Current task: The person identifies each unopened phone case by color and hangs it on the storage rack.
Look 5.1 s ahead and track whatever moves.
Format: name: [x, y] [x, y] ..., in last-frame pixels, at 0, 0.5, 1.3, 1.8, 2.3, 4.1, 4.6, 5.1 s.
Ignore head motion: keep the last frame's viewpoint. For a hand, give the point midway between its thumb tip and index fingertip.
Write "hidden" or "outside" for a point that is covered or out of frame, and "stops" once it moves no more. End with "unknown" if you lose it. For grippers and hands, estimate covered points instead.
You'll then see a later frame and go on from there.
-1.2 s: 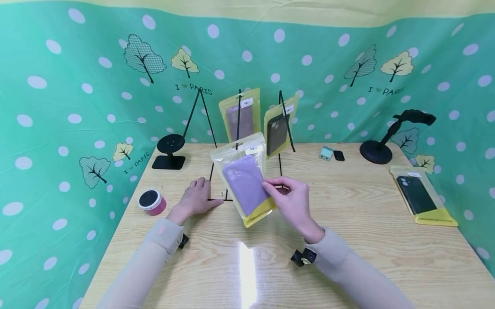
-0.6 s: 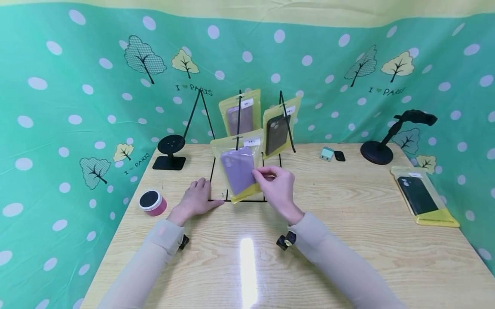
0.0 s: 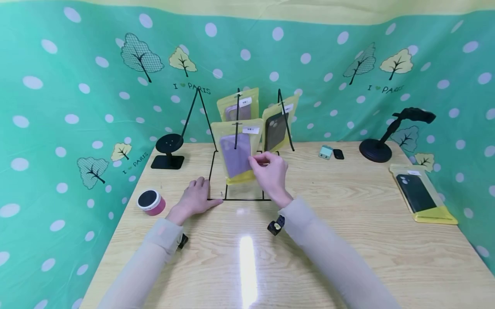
purple phone case in yellow packaging: [237, 153] [237, 143] stops
right hand: [248, 158] [246, 150] [252, 154] [274, 167] [309, 177] unknown

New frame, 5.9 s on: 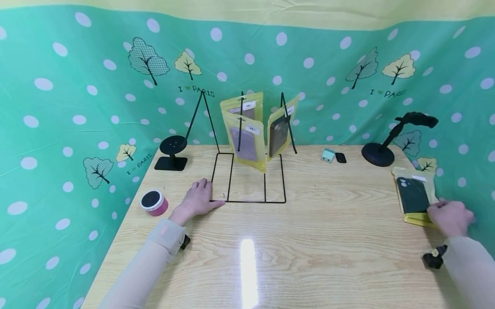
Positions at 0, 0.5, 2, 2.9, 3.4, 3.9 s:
black phone case in yellow packaging: [415, 196] [407, 181] [330, 184] [306, 191] [298, 182] [292, 167]
right hand: [439, 214] [428, 195] [352, 194] [329, 200] [316, 189] [307, 176]

